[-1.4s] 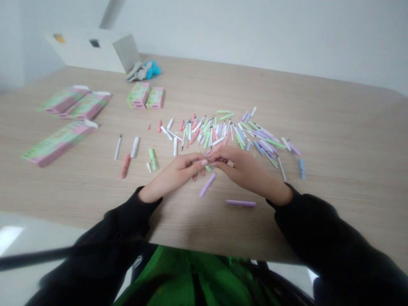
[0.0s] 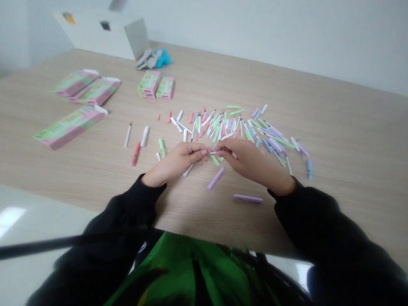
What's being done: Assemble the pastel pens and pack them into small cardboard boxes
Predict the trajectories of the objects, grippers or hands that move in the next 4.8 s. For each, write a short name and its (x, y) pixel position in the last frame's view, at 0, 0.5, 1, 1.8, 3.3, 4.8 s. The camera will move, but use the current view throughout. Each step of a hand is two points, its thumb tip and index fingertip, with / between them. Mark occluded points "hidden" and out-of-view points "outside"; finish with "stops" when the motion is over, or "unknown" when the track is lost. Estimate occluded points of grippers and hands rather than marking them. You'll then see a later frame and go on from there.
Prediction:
purple pen barrel: (248, 198) (248, 198) (248, 198) (248, 198) (242, 175) (211, 142)
left hand: (209, 153)/(211, 159) (209, 155)/(210, 160) (217, 157)/(214, 152) (246, 207)/(243, 196) (249, 170)/(250, 180) (221, 152)/(219, 147)
right hand: (219, 152)/(216, 158) (219, 151)/(216, 157) (213, 154)/(208, 153) (275, 197)/(271, 201) (254, 162)/(252, 165) (263, 141)/(257, 142)

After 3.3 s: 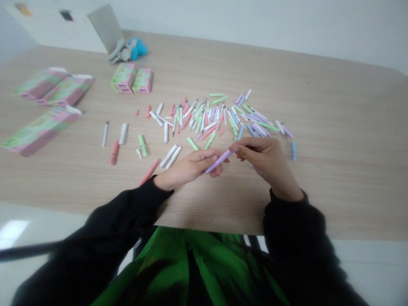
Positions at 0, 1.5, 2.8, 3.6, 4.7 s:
purple pen barrel: (219, 162) (182, 131) (179, 126) (194, 140) hidden
white pen refill: hidden hidden hidden (231, 111) (192, 136)
left hand: (225, 156)/(228, 166) (194, 140)/(194, 136) (187, 134)/(190, 137) (200, 148)/(203, 150) (192, 138)/(185, 157)
right hand: (229, 147)/(229, 151) (246, 127)/(241, 129) (210, 120)/(208, 120) (245, 101)/(238, 105) (198, 136)/(199, 131)

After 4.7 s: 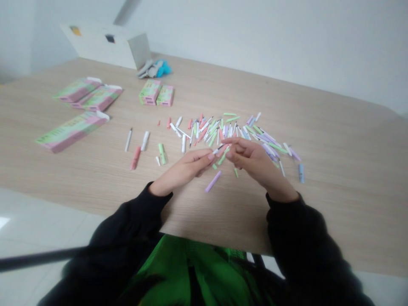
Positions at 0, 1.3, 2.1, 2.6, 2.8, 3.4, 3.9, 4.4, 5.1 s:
white pen refill: (216, 151) (180, 144) (187, 151) (186, 150) (186, 150) (186, 151) (187, 152) (190, 152) (224, 152)
small pinkish pen tip: hidden (197, 125) (194, 141) (194, 140) (194, 140) (195, 140) hidden hidden hidden
left hand: (218, 154)/(207, 169) (184, 148)/(176, 161) (190, 154)/(182, 168) (190, 154)/(182, 167) (190, 155)/(181, 167) (191, 156)/(181, 168) (191, 155)/(183, 168) (192, 157)/(187, 170) (225, 157)/(218, 167)
right hand: (222, 152)/(221, 147) (197, 127)/(194, 130) (198, 140)/(192, 145) (200, 139)/(192, 143) (199, 139)/(192, 143) (201, 138)/(193, 143) (193, 147)/(187, 150) (241, 161)/(237, 161) (280, 154)/(275, 152)

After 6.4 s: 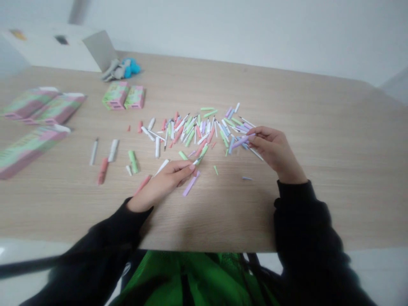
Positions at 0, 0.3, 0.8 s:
purple pen cap: (242, 140) (225, 147) (206, 161)
left hand: (198, 165)/(191, 179) (198, 168)/(193, 182) (201, 174)/(198, 183)
right hand: (246, 138)/(246, 135) (229, 142)/(228, 141) (211, 156)/(211, 155)

